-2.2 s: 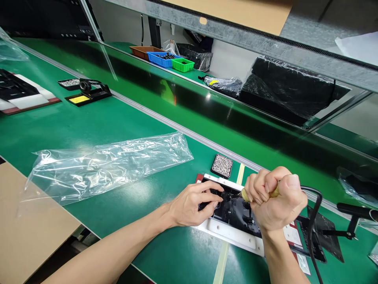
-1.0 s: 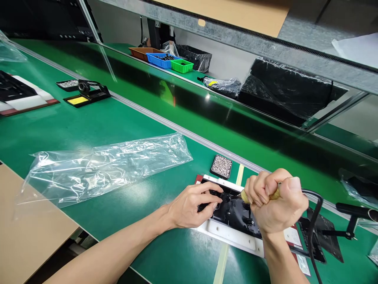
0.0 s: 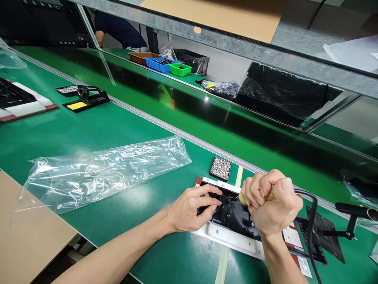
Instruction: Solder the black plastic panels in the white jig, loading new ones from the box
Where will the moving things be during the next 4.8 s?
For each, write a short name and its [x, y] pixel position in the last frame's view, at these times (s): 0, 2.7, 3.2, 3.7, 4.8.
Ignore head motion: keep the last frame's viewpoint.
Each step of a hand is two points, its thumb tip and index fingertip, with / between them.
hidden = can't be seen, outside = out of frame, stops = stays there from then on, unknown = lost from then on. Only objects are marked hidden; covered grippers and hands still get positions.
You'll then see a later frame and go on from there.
yellow-handled soldering iron: [256, 196] outside stops
long black plastic panel: [250, 222] [295, 228] [292, 218] [295, 223] [276, 225]
left hand: [214, 206]/[223, 206] [211, 229]/[220, 223] [217, 242]/[227, 234] [218, 247]/[227, 238] [215, 254]/[221, 254]

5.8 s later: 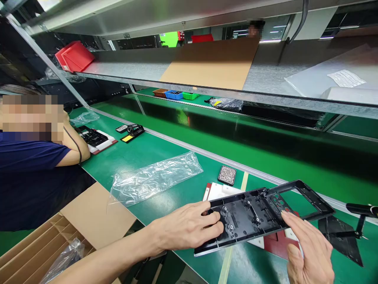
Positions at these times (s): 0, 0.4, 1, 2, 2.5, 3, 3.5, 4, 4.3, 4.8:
yellow-handled soldering iron: [375, 211] [375, 211] [375, 211] outside [339, 203] [268, 182] [234, 180] [232, 181] [230, 181] [228, 181]
long black plastic panel: [263, 213] [266, 214] [258, 217] [252, 217] [256, 219] stops
left hand: [212, 225]/[217, 226] [211, 225]/[217, 226] [214, 221]/[221, 222] [215, 201]/[220, 206] [212, 199]/[226, 206] [217, 201]/[226, 196] [221, 205]/[226, 195] stops
right hand: [289, 242]/[284, 217] [290, 244]/[287, 220] [288, 248]/[281, 227] outside unknown

